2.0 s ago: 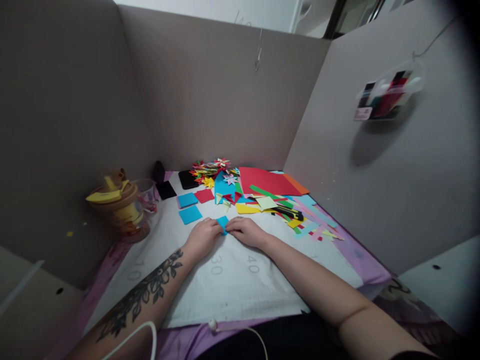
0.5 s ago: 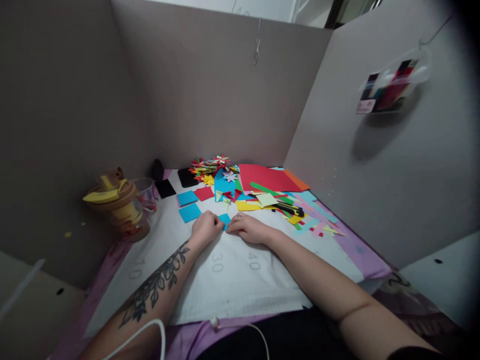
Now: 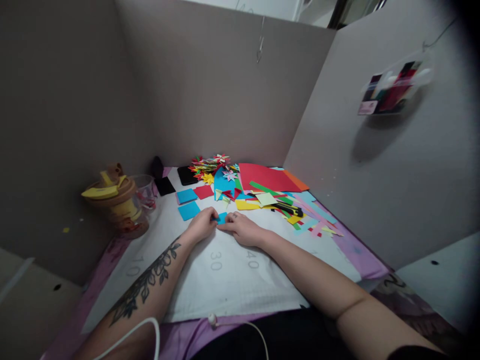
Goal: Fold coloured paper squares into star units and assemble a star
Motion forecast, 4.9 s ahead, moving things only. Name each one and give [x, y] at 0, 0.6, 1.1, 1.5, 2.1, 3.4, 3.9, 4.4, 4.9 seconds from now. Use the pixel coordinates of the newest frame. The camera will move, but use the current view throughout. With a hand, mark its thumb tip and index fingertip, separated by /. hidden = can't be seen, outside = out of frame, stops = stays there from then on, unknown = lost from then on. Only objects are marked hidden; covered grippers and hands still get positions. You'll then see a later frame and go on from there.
left hand: [214, 223]/[217, 219] [213, 222]/[218, 220] [209, 219]/[216, 219] [218, 215]/[219, 213] [217, 213]/[212, 212] [213, 230]/[225, 228] unknown
right hand: [230, 230]/[217, 229] [236, 227]/[228, 231] [237, 225]/[222, 225] [239, 225]/[223, 222] [236, 222]/[225, 220] [229, 228]/[228, 232] [228, 226]/[229, 229] [226, 222]/[227, 225] [226, 222]/[227, 224]

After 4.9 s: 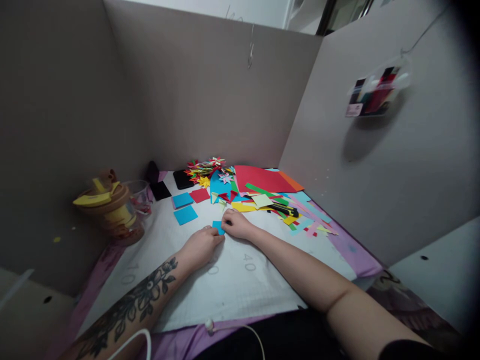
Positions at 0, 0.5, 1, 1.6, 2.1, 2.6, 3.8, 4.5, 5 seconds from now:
right hand: [222, 225]/[224, 227] [223, 224]/[224, 225] [231, 215]/[232, 212] [230, 231]/[223, 234] [238, 226]/[224, 223] [236, 230]/[224, 233] [233, 230]/[223, 232] [231, 232]/[221, 233] [227, 237]/[218, 240]

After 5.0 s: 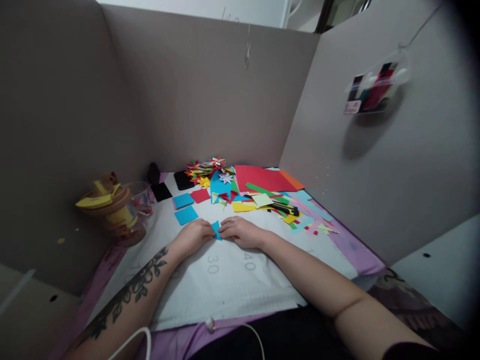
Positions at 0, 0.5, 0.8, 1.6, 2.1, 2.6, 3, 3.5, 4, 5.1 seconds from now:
left hand: [214, 237]/[218, 238] [216, 228]/[215, 232] [217, 227]/[215, 231] [217, 228]/[215, 232] [215, 227]/[214, 231] [216, 227]/[213, 230] [213, 225]/[208, 228] [205, 222]/[205, 223] [211, 226]/[213, 227] [205, 225]/[211, 225]
right hand: [227, 236]/[218, 240] [227, 238]/[221, 242] [227, 238]/[222, 242] [228, 236]/[218, 240] [227, 238]/[221, 242] [227, 239]/[220, 243] [226, 242]/[220, 245] [228, 244]/[220, 246] stops

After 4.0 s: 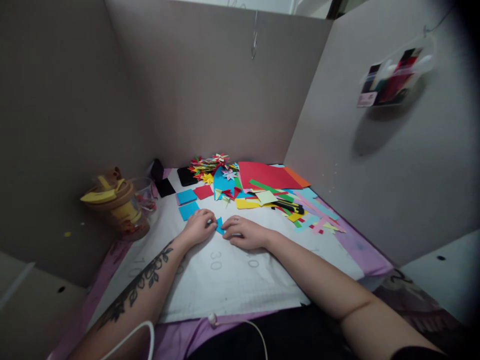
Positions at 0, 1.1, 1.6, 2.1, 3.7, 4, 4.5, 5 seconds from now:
right hand: [232, 240]/[224, 240] [232, 243]/[224, 244] [231, 237]/[226, 241] [225, 225]/[222, 222] unknown

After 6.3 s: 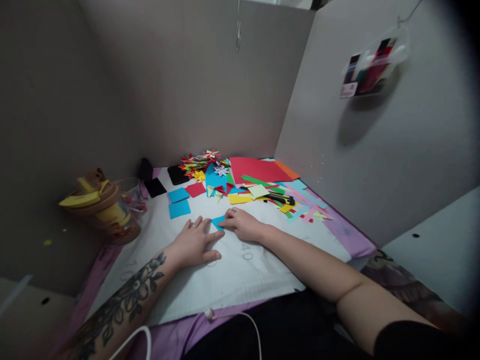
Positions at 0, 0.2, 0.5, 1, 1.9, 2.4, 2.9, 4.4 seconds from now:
blue origami paper piece: [218, 223] [218, 224] [218, 224] [216, 222] [208, 215] [210, 225] [212, 227] [208, 222]
left hand: [219, 256]/[223, 234] [218, 259]/[224, 234] [217, 268]/[223, 236] [208, 226]/[213, 223] [216, 224]/[209, 225] [210, 227]/[211, 227] [205, 229]/[213, 229] [211, 227]/[204, 228]
right hand: [227, 226]/[217, 226] [226, 225]/[216, 223] [226, 225]/[216, 224] [223, 223]/[217, 215] [215, 221]/[218, 221] [220, 223]/[216, 221] [224, 227]/[221, 227] [221, 225]/[218, 225]

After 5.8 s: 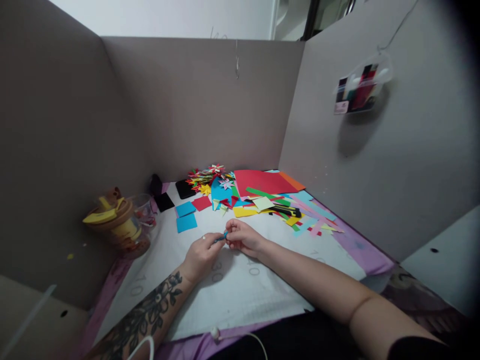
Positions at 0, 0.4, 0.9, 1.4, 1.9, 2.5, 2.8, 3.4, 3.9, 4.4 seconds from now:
blue origami paper piece: [223, 236] [225, 236] [226, 235] [227, 236] [219, 234] [216, 237] [212, 237] [210, 235] [211, 235] [216, 238]
left hand: [220, 245]/[227, 242] [220, 246]/[229, 243] [220, 246]/[229, 240] [220, 246]/[229, 240] [219, 238]/[222, 237] [220, 238]/[220, 236] [219, 235]/[218, 236] [218, 233]/[210, 224] [219, 235]/[211, 223] [219, 240]/[215, 225]
right hand: [226, 239]/[228, 228] [228, 238]/[229, 227] [229, 237]/[229, 226] [230, 237]/[229, 225] [225, 237]/[225, 235] [226, 234]/[226, 236] [225, 234]/[226, 236] [225, 235]/[230, 232] [227, 235]/[232, 231] [224, 238]/[224, 238]

